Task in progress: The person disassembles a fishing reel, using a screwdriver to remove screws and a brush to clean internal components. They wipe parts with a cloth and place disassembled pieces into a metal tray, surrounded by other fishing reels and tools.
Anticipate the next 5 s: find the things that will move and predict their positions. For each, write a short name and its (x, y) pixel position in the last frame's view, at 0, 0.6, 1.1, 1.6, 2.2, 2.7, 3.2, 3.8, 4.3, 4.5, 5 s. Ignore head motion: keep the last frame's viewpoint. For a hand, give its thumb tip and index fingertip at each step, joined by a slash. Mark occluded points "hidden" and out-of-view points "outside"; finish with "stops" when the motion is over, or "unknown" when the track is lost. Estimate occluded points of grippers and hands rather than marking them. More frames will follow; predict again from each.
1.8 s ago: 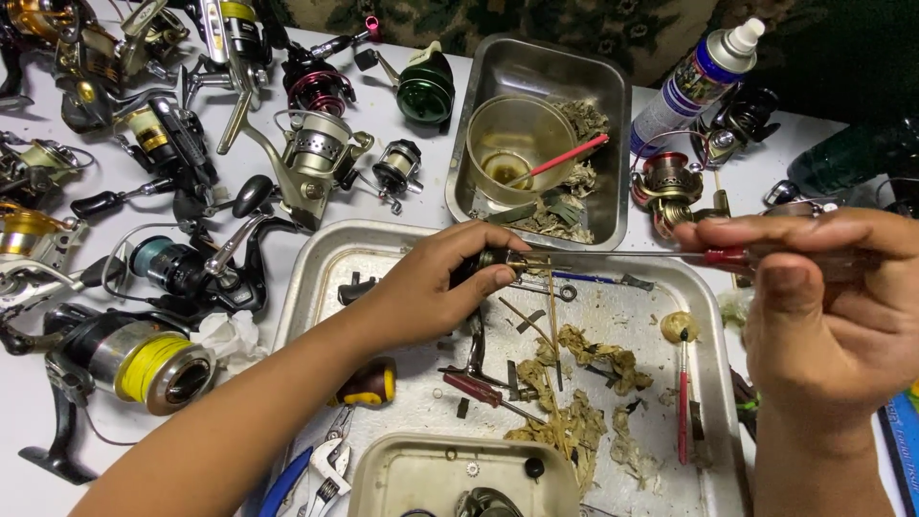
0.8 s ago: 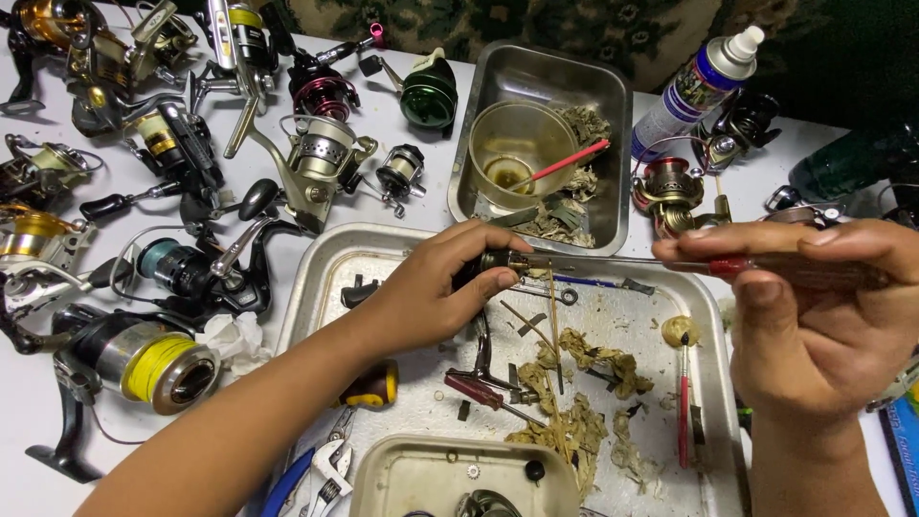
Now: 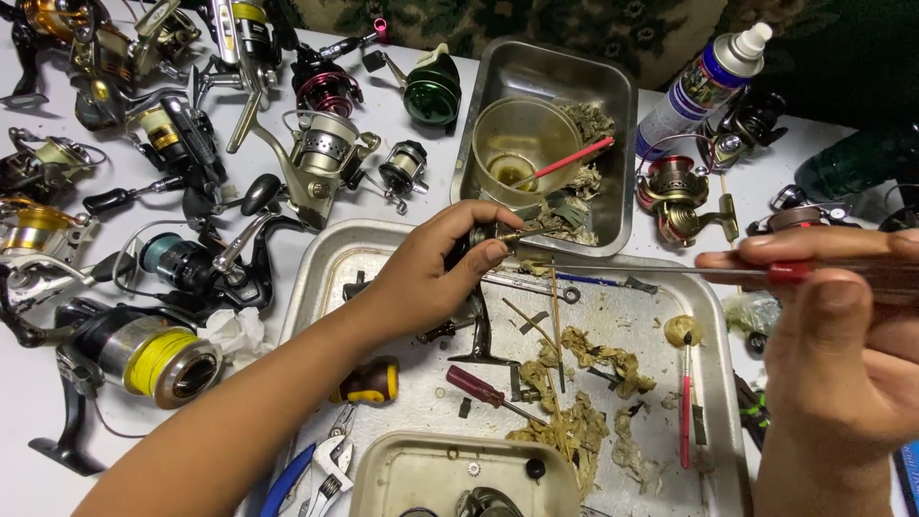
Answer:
partly disassembled dark spinning reel with crank handle: (471, 251) (476, 257) (481, 273) (481, 266) stops
long screwdriver with clear and red handle: (750, 271) (721, 271) (727, 285) (722, 284) (713, 282) (700, 274) (693, 293) (696, 283) (698, 289) (699, 280) (690, 282)
left hand: (502, 244)/(518, 226) (506, 252)/(526, 232) (517, 273)/(538, 252) (514, 268)/(537, 248) (514, 267)/(535, 250) (510, 261)/(530, 244) (514, 257)/(526, 245) (515, 261)/(531, 247) (516, 268)/(531, 255) (516, 266)/(534, 252) (515, 258)/(532, 249)
right hand: (845, 277)/(883, 230) (803, 268)/(842, 248) (833, 306)/(893, 226) (876, 310)/(877, 238) (843, 313)/(887, 252) (825, 294)/(900, 228) (743, 315)/(833, 296) (798, 318)/(887, 251) (767, 296)/(784, 278) (822, 314)/(864, 244) (787, 313)/(879, 240)

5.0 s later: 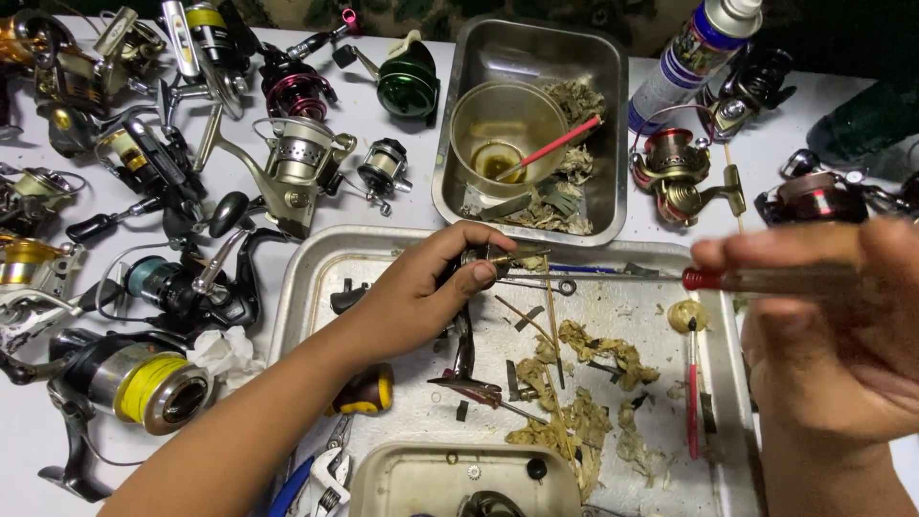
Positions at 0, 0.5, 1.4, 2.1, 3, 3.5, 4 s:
partly disassembled dark spinning reel with crank handle: (462, 269) (456, 260) (465, 269) (465, 266) (462, 280) (466, 286) (473, 289)
long screwdriver with clear and red handle: (676, 279) (669, 267) (669, 317) (646, 315) (617, 337) (610, 343) (611, 349)
left hand: (491, 263)/(513, 248) (482, 254)/(505, 240) (488, 273)/(506, 248) (486, 275)/(501, 246) (489, 294)/(508, 260) (485, 301)/(502, 264) (497, 301)/(506, 263)
right hand: (783, 308)/(881, 228) (783, 291)/(839, 229) (695, 341)/(700, 313) (667, 340)/(670, 321) (635, 355)/(624, 339) (633, 357)/(604, 336) (631, 373)/(606, 340)

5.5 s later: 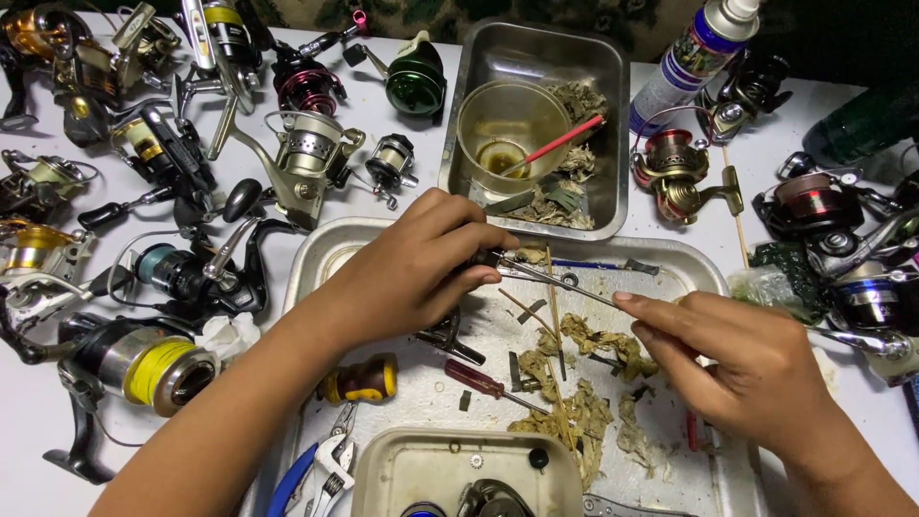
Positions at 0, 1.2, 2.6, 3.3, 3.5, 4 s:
partly disassembled dark spinning reel with crank handle: (468, 266) (469, 272) (484, 283) (421, 201) (448, 208) (566, 231)
long screwdriver with clear and red handle: (632, 309) (632, 314) (622, 338) (676, 379) (627, 423) (622, 434)
left hand: (495, 277)/(512, 243) (494, 284)/(517, 251) (504, 293)/(507, 258) (418, 164)/(437, 139) (461, 209)/(474, 153) (608, 240)/(570, 165)
right hand: (641, 334)/(624, 300) (663, 318)/(625, 307) (641, 366)/(611, 328) (660, 388)/(638, 371) (635, 429)/(625, 417) (652, 326)/(634, 252)

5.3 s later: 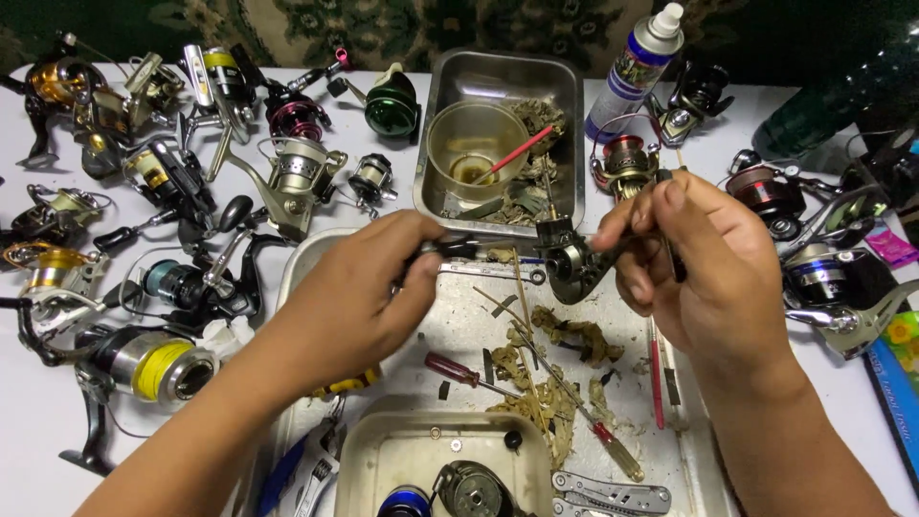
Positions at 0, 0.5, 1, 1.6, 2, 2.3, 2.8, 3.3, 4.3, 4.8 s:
partly disassembled dark spinning reel with crank handle: (570, 264) (574, 242) (567, 238) (562, 238) (569, 240) (559, 252) (596, 228) (601, 228) (559, 258) (557, 248)
left hand: (435, 259)/(445, 245) (498, 279)/(497, 254) (492, 271)/(493, 252) (493, 274)/(493, 251) (491, 270)/(499, 261) (504, 285)/(505, 259) (498, 309)/(496, 266) (491, 309)/(509, 293) (513, 293)/(498, 270) (508, 273)/(510, 283)
right hand: (661, 191)/(640, 230) (700, 193)/(662, 237) (683, 215)/(662, 260) (677, 215)/(655, 260) (664, 263)/(641, 291) (627, 304)/(612, 326) (685, 245)/(662, 279) (716, 233)/(684, 265) (654, 307)/(634, 329) (558, 381)/(569, 357)

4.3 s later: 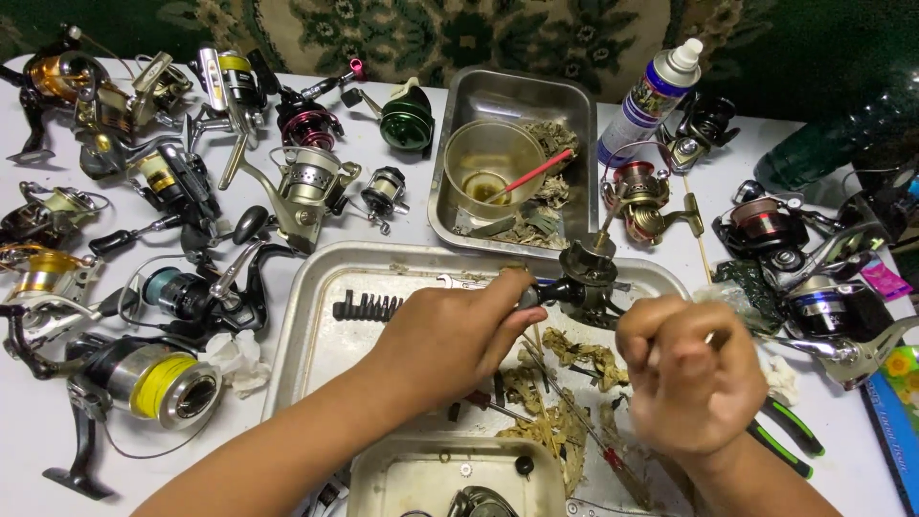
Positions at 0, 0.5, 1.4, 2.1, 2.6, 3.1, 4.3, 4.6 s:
partly disassembled dark spinning reel with crank handle: (587, 287) (585, 277) (573, 302) (590, 269) (599, 277) (602, 281) (625, 324) (630, 310)
left hand: (535, 319)/(520, 295) (532, 299)/(530, 307) (495, 277)/(512, 277) (523, 336)/(528, 306) (531, 362)/(514, 337) (524, 398)/(506, 374) (511, 268)/(519, 247) (495, 314)/(493, 296)
right hand: (691, 345)/(666, 365) (593, 418)/(598, 390) (710, 315)/(674, 348) (639, 292)/(624, 319) (664, 283)/(643, 312) (673, 291)/(651, 320) (770, 382)/(733, 416) (778, 350)/(730, 379)

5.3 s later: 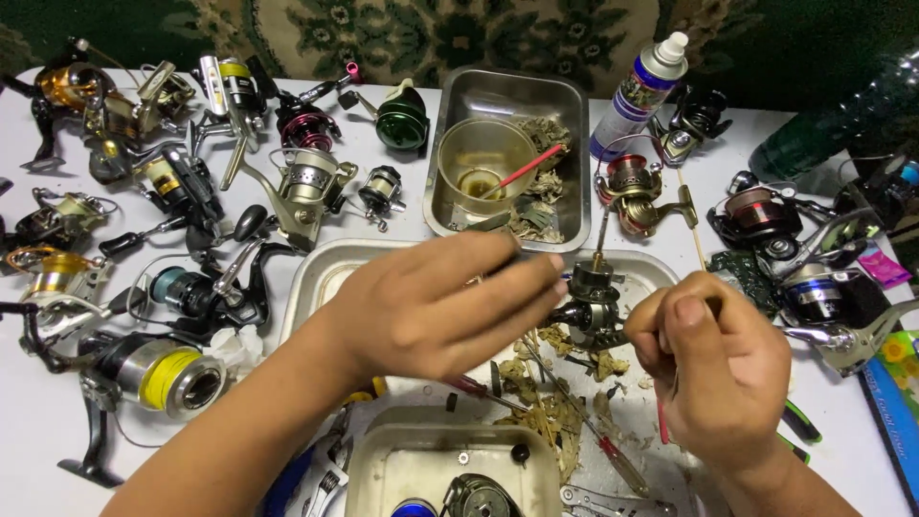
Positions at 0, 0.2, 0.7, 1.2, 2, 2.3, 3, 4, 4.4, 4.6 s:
partly disassembled dark spinning reel with crank handle: (593, 304) (623, 291) (617, 290) (629, 269) (555, 262) (552, 277) (564, 288) (541, 284) (541, 288) (540, 291)
left hand: (548, 282)/(556, 277) (498, 263)/(516, 238) (484, 294)/(483, 290) (548, 388)/(546, 368) (536, 277)/(526, 235) (546, 296)/(534, 267) (549, 318)/(542, 284) (540, 308)/(527, 260) (534, 307)/(526, 271) (534, 311)/(521, 279)
right hand: (681, 304)/(667, 349) (768, 316)/(727, 353) (765, 295)/(728, 337) (767, 275)/(742, 310) (693, 228)/(665, 252) (631, 226)/(614, 233) (623, 234)/(606, 231) stops

